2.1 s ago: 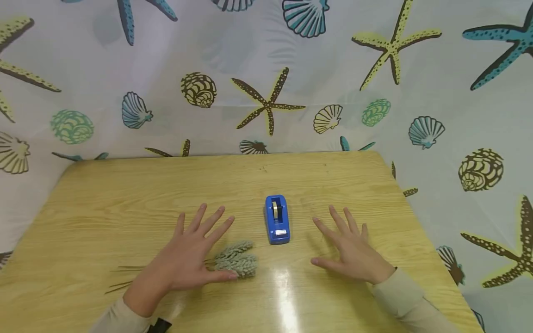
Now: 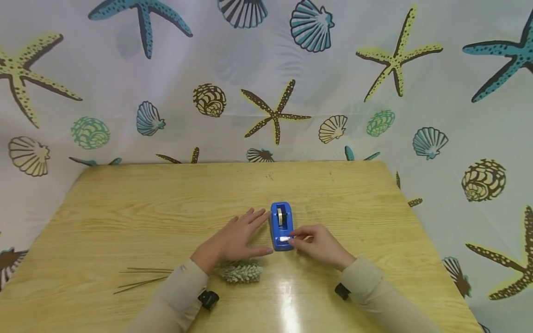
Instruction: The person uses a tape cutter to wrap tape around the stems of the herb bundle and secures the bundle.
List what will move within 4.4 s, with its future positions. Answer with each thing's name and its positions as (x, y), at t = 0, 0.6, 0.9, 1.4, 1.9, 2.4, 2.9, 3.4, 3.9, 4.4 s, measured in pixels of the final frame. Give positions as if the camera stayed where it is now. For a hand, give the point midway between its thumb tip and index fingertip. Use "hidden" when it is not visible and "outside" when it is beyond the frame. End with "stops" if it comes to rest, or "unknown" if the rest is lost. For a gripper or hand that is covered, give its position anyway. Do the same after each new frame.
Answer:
strip of clear tape: (281, 229) (281, 229) (281, 229) (281, 229) (282, 229) (284, 231) (283, 232) (283, 235) (283, 238) (284, 240)
right hand: (273, 232) (268, 229) (266, 231) (264, 231) (265, 229) (266, 232) (267, 235) (267, 236) (267, 239) (269, 243)

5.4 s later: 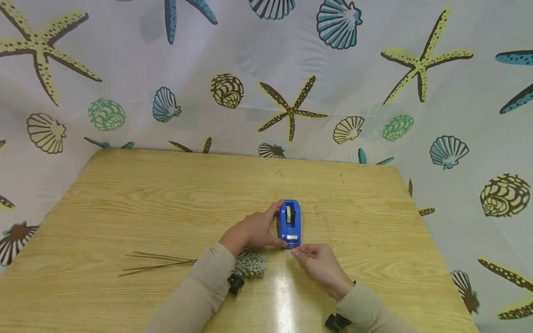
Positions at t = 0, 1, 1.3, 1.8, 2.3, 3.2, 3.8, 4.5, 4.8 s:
strip of clear tape: (291, 242) (291, 247) (291, 248) (291, 250) (291, 253) (291, 257) stops
left hand: (270, 215) (271, 215) (270, 215) (270, 215) (270, 215) (270, 215) (210, 238) (194, 246) (177, 250)
right hand: (276, 244) (276, 248) (275, 249) (275, 252) (275, 256) (276, 262) stops

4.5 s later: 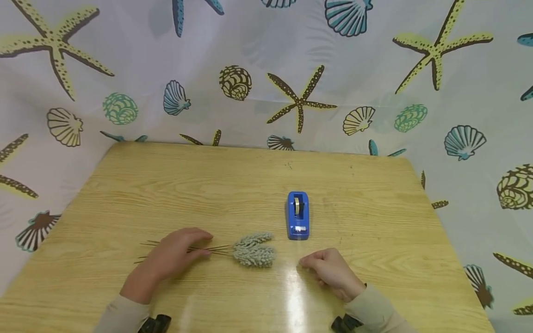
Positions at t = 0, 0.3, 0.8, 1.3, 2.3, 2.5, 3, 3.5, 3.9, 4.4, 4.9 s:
dried herb bundle with pale green heads: (233, 250) (233, 250) (233, 250) (240, 246) (263, 253) (262, 259) (285, 268) (307, 265) (319, 263) (314, 259) (359, 260)
strip of clear tape: (299, 250) (300, 249) (299, 249) (300, 249) (301, 235) (300, 233) (300, 231) (299, 232) (300, 235) (299, 240) (299, 242)
left hand: (204, 237) (187, 241) (180, 245) (179, 244) (194, 248) (196, 251) (219, 247) (241, 244) (257, 244) (268, 243) (273, 245)
right hand: (283, 253) (283, 253) (284, 252) (284, 251) (295, 238) (286, 235) (287, 229) (285, 233) (285, 238) (282, 240) (283, 242)

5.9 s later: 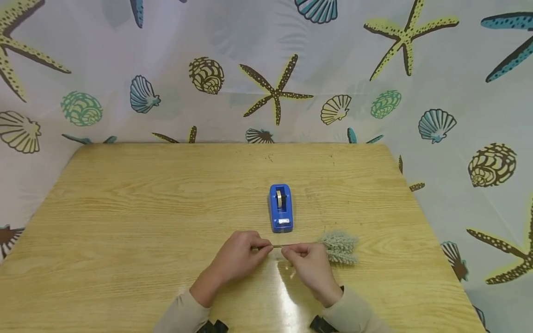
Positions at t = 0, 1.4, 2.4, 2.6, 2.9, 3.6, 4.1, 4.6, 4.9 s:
dried herb bundle with pale green heads: (322, 246) (304, 245) (339, 247) stops

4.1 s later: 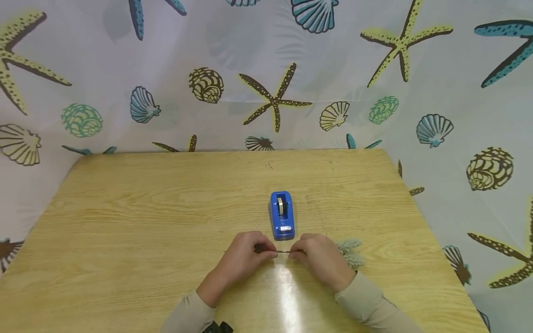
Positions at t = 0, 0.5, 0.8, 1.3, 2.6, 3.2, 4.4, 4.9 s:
dried herb bundle with pale green heads: (345, 252) (346, 254) (343, 251) (345, 246) (344, 248) (345, 243) stops

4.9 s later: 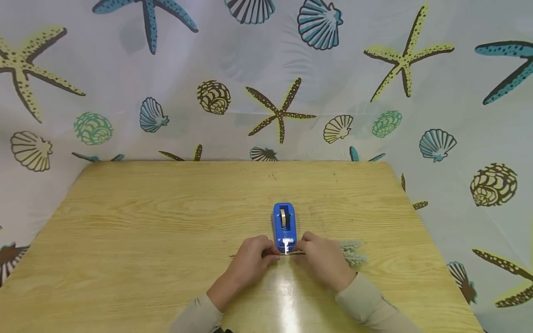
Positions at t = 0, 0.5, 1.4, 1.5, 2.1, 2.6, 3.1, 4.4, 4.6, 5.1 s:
dried herb bundle with pale green heads: (347, 252) (345, 250) (347, 252) (346, 252) (346, 241) (349, 243) (348, 245) (345, 240) stops
right hand: (278, 247) (278, 247) (278, 246) (277, 245) (281, 242) (282, 243) (281, 243) (283, 239) stops

